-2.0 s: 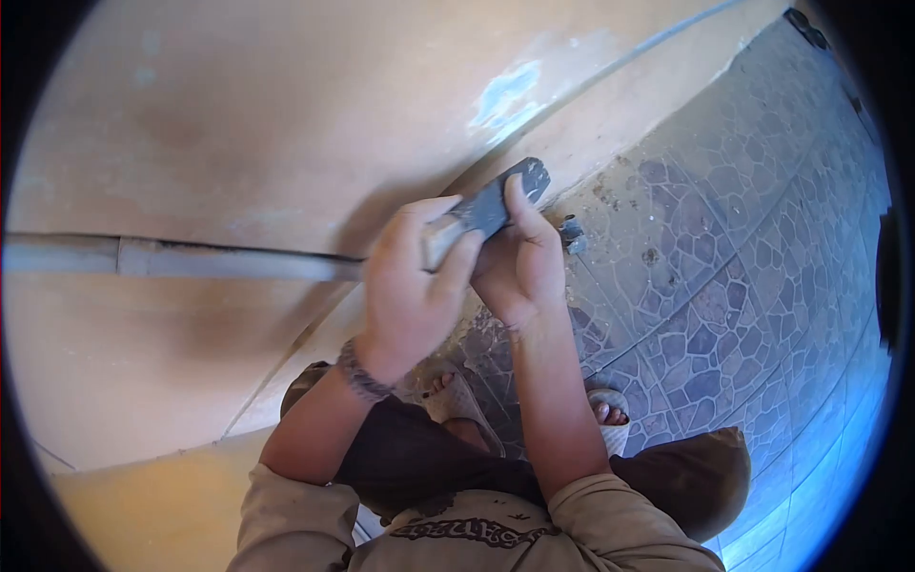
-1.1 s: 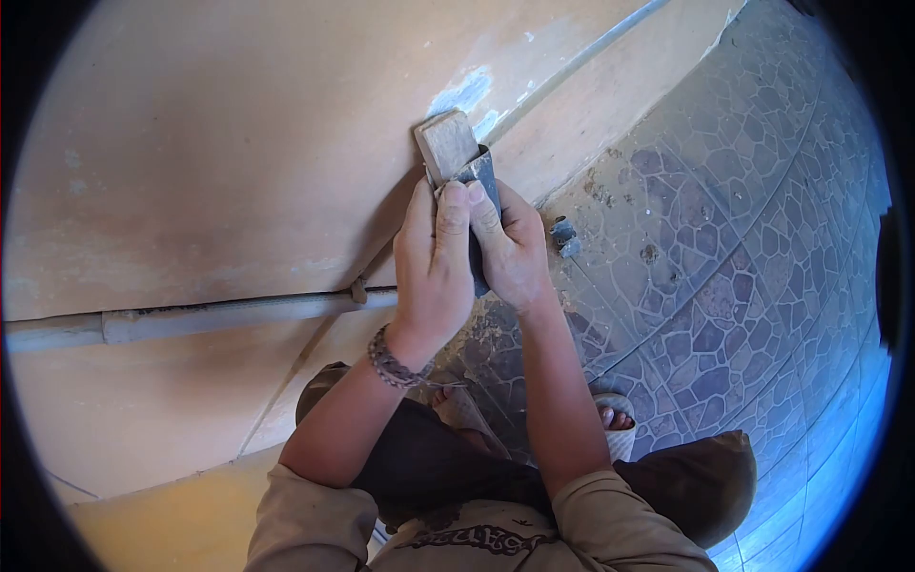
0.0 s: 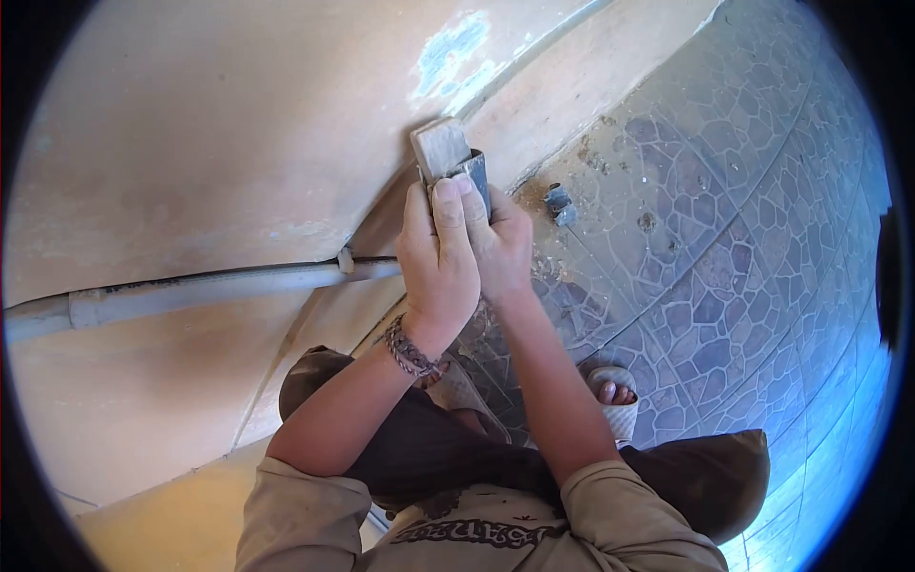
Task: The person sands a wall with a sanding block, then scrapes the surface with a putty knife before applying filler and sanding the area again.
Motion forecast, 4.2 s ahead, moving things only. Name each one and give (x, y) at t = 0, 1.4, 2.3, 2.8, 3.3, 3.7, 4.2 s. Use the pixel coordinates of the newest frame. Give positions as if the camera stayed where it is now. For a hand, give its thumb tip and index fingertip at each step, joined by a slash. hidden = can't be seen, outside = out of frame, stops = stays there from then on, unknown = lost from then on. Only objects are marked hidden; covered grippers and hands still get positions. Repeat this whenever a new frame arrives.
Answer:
wooden sanding block wrapped in dark sandpaper: (457, 189) (447, 152) (415, 204) (478, 255) (540, 157) (557, 108) (602, 63)
left hand: (450, 181)/(458, 198) (439, 159)/(440, 173) (419, 212)/(401, 229) (439, 215)/(415, 175) (502, 187)/(456, 170) (464, 181)/(423, 155) (425, 158)/(361, 102)
right hand: (459, 179)/(454, 209) (456, 151)/(424, 179) (431, 177)/(400, 207) (490, 270)/(489, 238) (603, 118)/(564, 111) (658, 60)/(603, 69) (698, 22)/(673, 42)

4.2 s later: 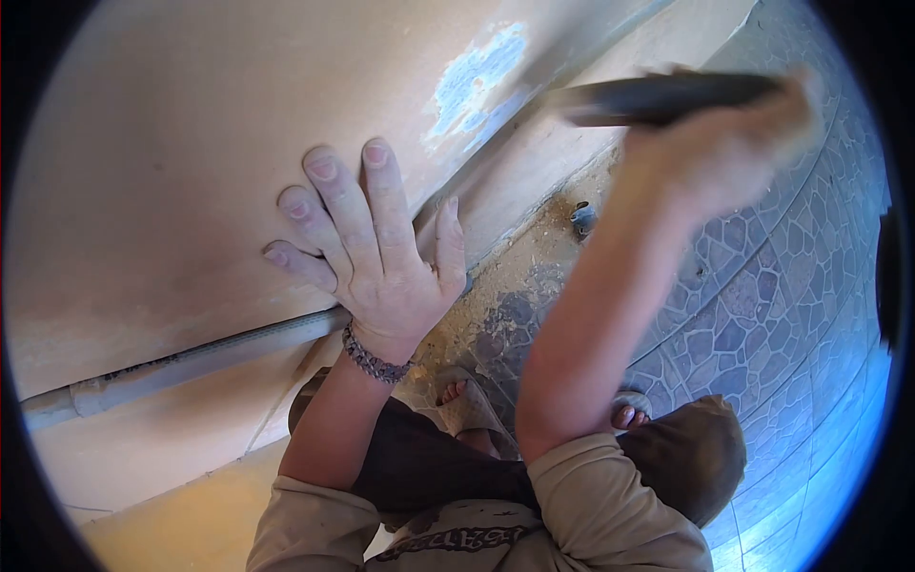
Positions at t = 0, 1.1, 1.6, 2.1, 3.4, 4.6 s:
wooden sanding block wrapped in dark sandpaper: (665, 99) (656, 112) (659, 84) (652, 57) hidden outside
left hand: (444, 206)/(363, 143) (446, 201)/(388, 133) (450, 213)/(413, 144) (451, 223)/(447, 160) (421, 269)/(387, 211) (468, 176)/(426, 122)
right hand: (794, 79)/(745, 80) (771, 91)/(747, 88) (823, 123)/(781, 92) (805, 54)/(753, 34) unknown

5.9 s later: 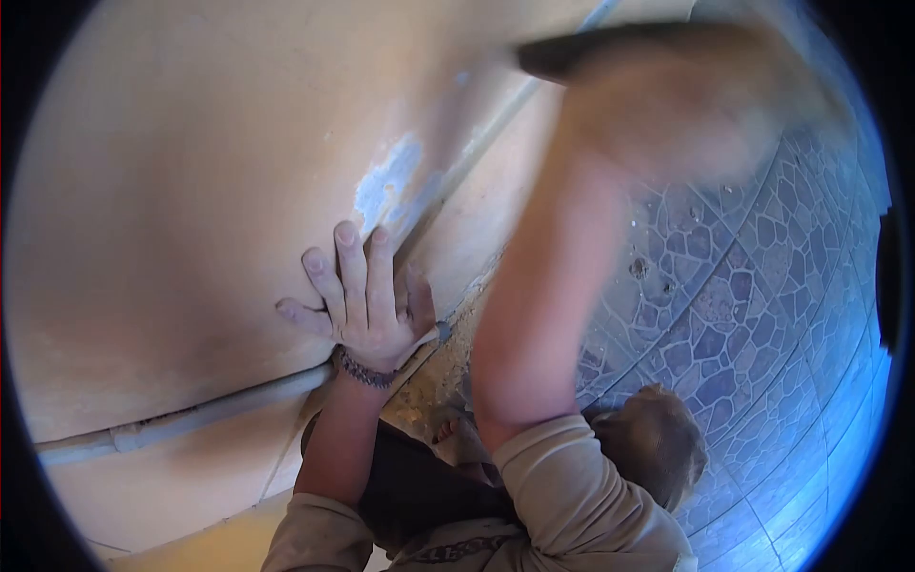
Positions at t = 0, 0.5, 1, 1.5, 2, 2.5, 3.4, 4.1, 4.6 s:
wooden sanding block wrapped in dark sandpaper: (650, 49) (692, 220) (565, 173) (496, 55) (506, 59) (435, 152) (532, 104) (490, 140) (354, 287)
left hand: (405, 267)/(371, 231) (497, 180)/(524, 97) (387, 111)/outside (101, 393)/(33, 356) (118, 417)/(38, 363) (112, 412)/(39, 364) (97, 435)/(49, 379) stops
right hand: (754, 24)/(731, 19) (775, 218)/(715, 194) (635, 152)/(595, 140) (526, 26)/(540, 52) (530, 27)/(549, 48) (449, 109)/(484, 113) (573, 38)/(575, 85) (520, 78)/(536, 112) (394, 214)/(447, 192)

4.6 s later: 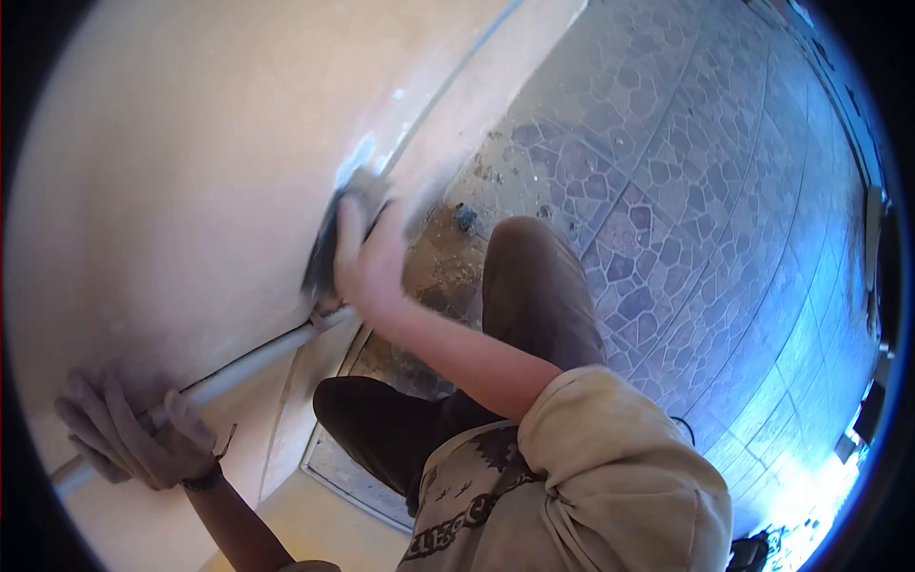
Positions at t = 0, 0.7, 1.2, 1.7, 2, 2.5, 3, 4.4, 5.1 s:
wooden sanding block wrapped in dark sandpaper: (337, 240) (405, 134) (464, 51) (472, 45) (496, 22) (437, 96) (453, 62) (391, 162) (461, 57)
left hand: (154, 389)/(96, 365) (167, 376)/(102, 351) (169, 375)/(101, 356) (162, 365)/(99, 352) (183, 341)/(97, 344) (296, 215)/(201, 183) (341, 158)/(302, 90) (371, 178)/(348, 111) (404, 197)/(386, 133)
right hand: (363, 186)/(392, 169) (445, 69)/(461, 77) (483, 19)/(492, 36) (499, 11)/(503, 33) outside/(521, 16) (454, 66)/(462, 74) (469, 38)/(480, 55) (411, 121)/(434, 112) (478, 23)/(498, 42)

